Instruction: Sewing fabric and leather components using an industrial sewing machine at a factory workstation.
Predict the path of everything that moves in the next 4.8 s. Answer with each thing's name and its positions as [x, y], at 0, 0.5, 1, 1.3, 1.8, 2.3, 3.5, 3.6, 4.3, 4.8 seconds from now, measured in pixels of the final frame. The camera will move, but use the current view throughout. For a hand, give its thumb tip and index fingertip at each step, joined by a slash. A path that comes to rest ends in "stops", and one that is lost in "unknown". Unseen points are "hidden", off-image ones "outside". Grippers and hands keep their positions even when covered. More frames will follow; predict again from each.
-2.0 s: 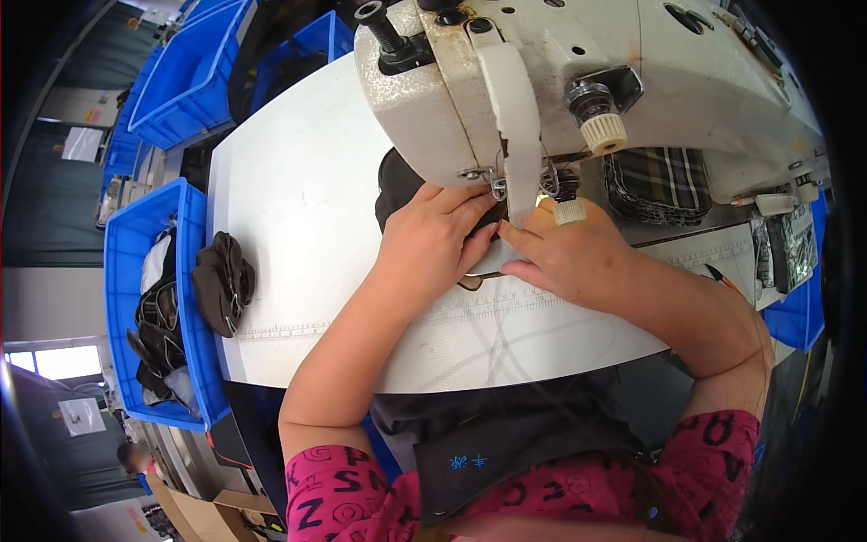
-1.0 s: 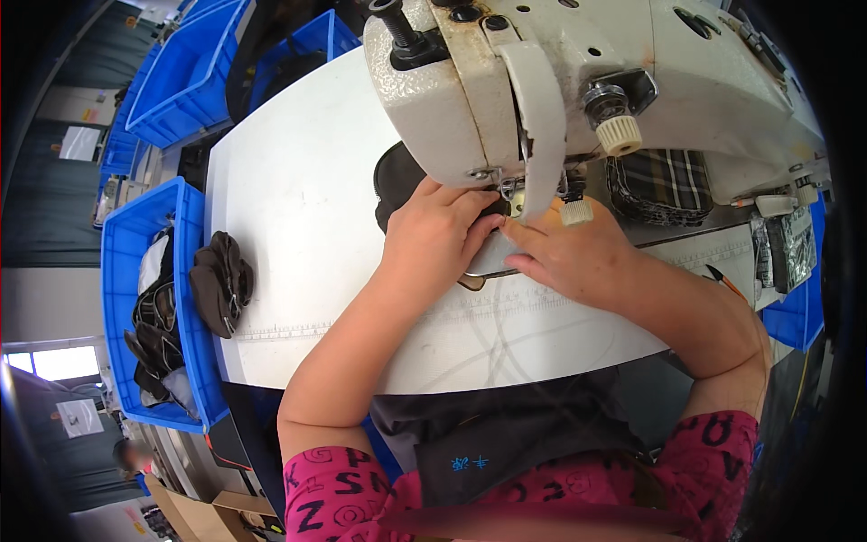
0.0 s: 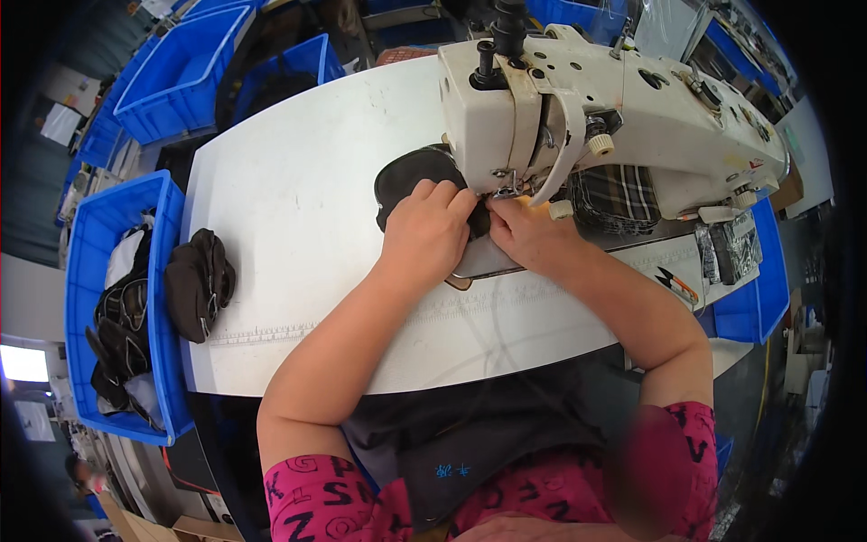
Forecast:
dark fabric zippered pouch: [420, 173] [410, 185] [409, 181] [403, 185] [391, 202] [386, 197] [384, 201] [384, 199] [388, 189] [386, 190]
left hand: [459, 223]/[468, 203] [463, 225]/[464, 208] [464, 219]/[470, 204] [462, 223]/[466, 210] [459, 229]/[455, 219] [457, 229]/[458, 217] [456, 225]/[452, 218] [455, 223]/[454, 216] [457, 217]/[455, 208] [463, 220]/[456, 209]
right hand: [497, 219]/[497, 211] [493, 224]/[485, 197] [496, 224]/[475, 202] [505, 240]/[485, 217] [501, 265]/[494, 247] [497, 267]/[480, 239] [505, 264]/[478, 230] stops

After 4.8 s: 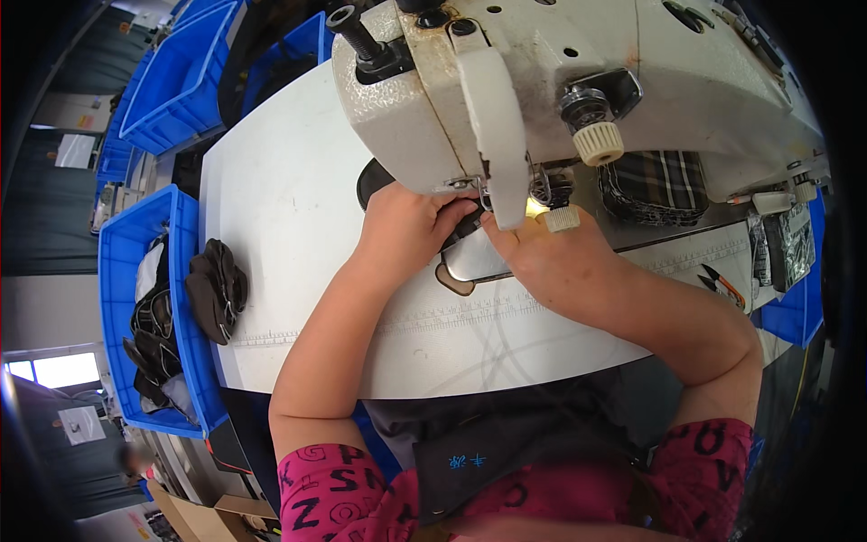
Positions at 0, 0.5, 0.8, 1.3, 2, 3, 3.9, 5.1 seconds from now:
dark fabric zippered pouch: [378, 183] [379, 186] [385, 197] [391, 200] [396, 209] [397, 211] [410, 210] [393, 221]
left hand: [469, 207]/[461, 195] [467, 206]/[467, 193] [459, 247]/[461, 206] [457, 242]/[462, 214] [466, 252]/[478, 225] [489, 238]/[479, 204] [474, 267]/[474, 205] [474, 258]/[489, 229]
right hand: [526, 256]/[491, 215] [526, 251]/[491, 213] [523, 252]/[489, 212] [519, 258]/[492, 227] [523, 263]/[498, 230] [532, 243]/[517, 221] [513, 238]/[502, 224] [509, 311]/[504, 267]

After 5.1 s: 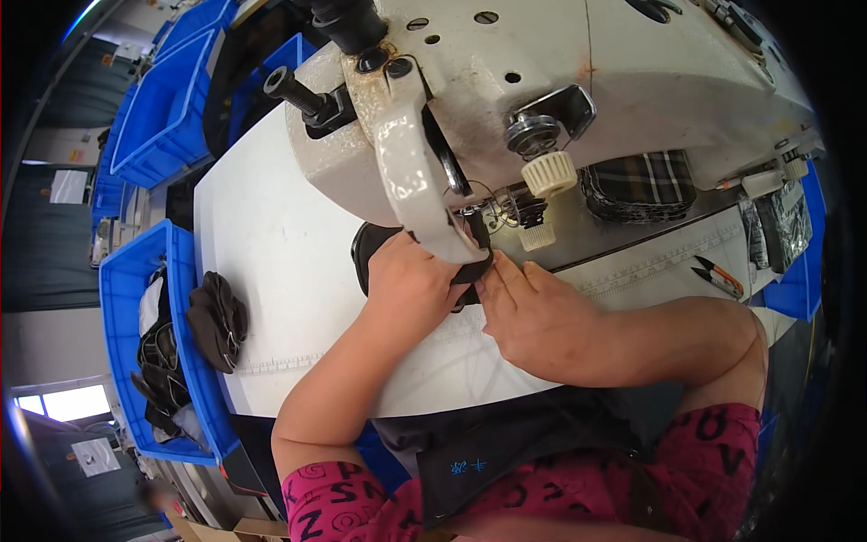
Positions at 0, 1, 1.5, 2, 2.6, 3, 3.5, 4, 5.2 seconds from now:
dark fabric zippered pouch: [379, 244] [389, 239] [377, 229] [372, 228] [370, 225] [366, 220] [366, 218] [366, 216] [390, 196]
left hand: [463, 274]/[473, 244] [460, 287]/[482, 246] [457, 270]/[471, 226] [453, 263]/[464, 227] [457, 261]/[469, 234] [458, 247]/[461, 221] [467, 239]/[459, 220] [472, 243]/[462, 224] [460, 221]/[450, 209]
right hand: [502, 322]/[493, 280] [507, 318]/[495, 279] [494, 310]/[493, 273] [502, 303]/[485, 271] [504, 305]/[483, 270] [497, 295]/[478, 257] [501, 297]/[479, 260] [502, 298]/[481, 263] [493, 220]/[486, 211]

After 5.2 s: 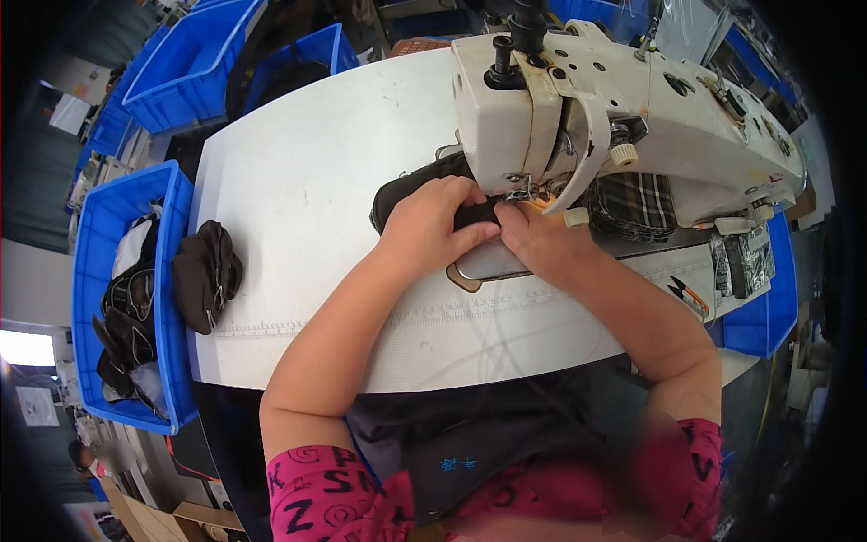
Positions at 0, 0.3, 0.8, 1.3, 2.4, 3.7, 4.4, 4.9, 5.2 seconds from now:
dark fabric zippered pouch: [423, 183] [428, 180] [427, 183] [429, 181] [426, 181] [391, 202] stops
left hand: [482, 216]/[474, 206] [477, 224]/[480, 207] [487, 225]/[478, 209] [484, 225]/[476, 208] [478, 227]/[489, 208] [463, 230]/[466, 219] [473, 225]/[472, 215] stops
right hand: [507, 223]/[505, 212] [507, 221]/[510, 216] [506, 224]/[505, 207] [502, 226]/[510, 221] [508, 230]/[502, 226] [508, 270]/[491, 237] [512, 267]/[491, 233] stops

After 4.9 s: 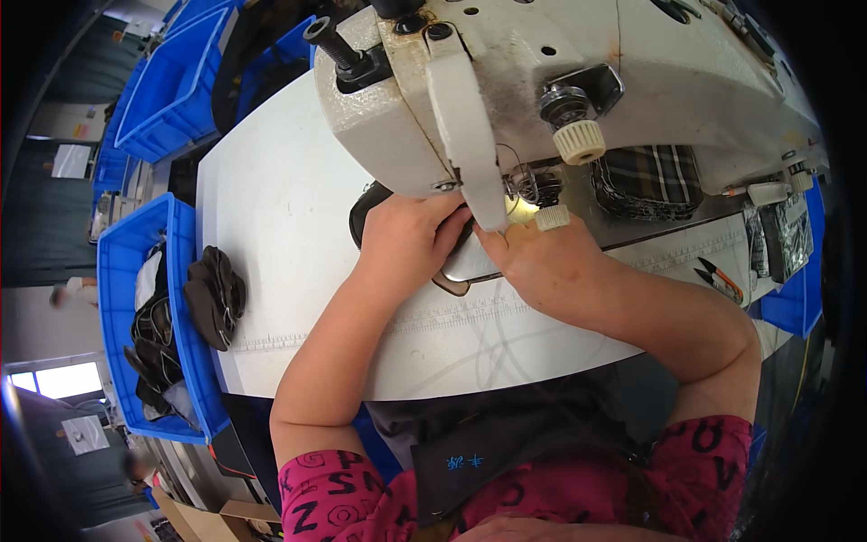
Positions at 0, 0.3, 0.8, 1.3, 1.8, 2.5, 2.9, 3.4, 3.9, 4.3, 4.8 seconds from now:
dark fabric zippered pouch: [371, 202] [368, 199] [371, 198] [380, 201] [455, 248] [409, 220] [409, 221] [411, 220] [467, 277] [472, 285] [474, 274]
left hand: [464, 214]/[463, 203] [461, 213]/[466, 201] [461, 209]/[459, 200] [462, 209]/[457, 199] [478, 283]/[463, 214] [457, 271]/[474, 223] [469, 266]/[476, 232] [478, 269]/[479, 232] [470, 236]/[483, 210] [477, 238]/[478, 211] [483, 238]/[478, 202]
right hand: [512, 254]/[486, 218] [510, 253]/[482, 217] [514, 250]/[480, 215] [517, 246]/[486, 209] [531, 249]/[496, 230] [526, 259]/[515, 248] [531, 266]/[524, 257] [530, 265]/[520, 247] [532, 266]/[505, 224] [525, 252]/[503, 220] [520, 231]/[500, 211]

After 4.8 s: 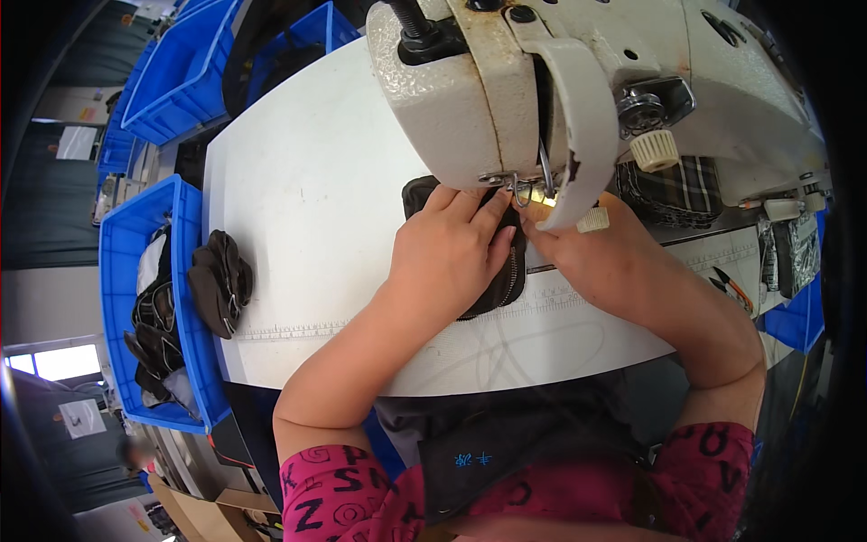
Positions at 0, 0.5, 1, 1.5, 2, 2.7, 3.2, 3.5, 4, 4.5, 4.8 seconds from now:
dark fabric zippered pouch: [496, 271] [473, 244] [431, 204] [434, 210] [425, 195] [421, 206] [415, 190] [462, 223] [419, 195] stops
left hand: [506, 234]/[503, 198] [478, 263]/[492, 212] [478, 261]/[507, 220] [491, 256]/[515, 221] [489, 234]/[508, 205] [487, 242]/[505, 223] [489, 224]/[504, 200] [479, 236]/[492, 205] [493, 235]/[501, 215] [488, 246]/[505, 226] [495, 247]/[511, 226]
right hand: [544, 230]/[525, 208] [548, 269]/[536, 253] [524, 286]/[522, 271] [542, 295]/[536, 277] [543, 275]/[532, 248] [549, 290]/[543, 267] [546, 273]/[533, 247] [540, 266]/[528, 242] [535, 265]/[528, 250] [539, 272]/[524, 246] [541, 269]/[531, 247]

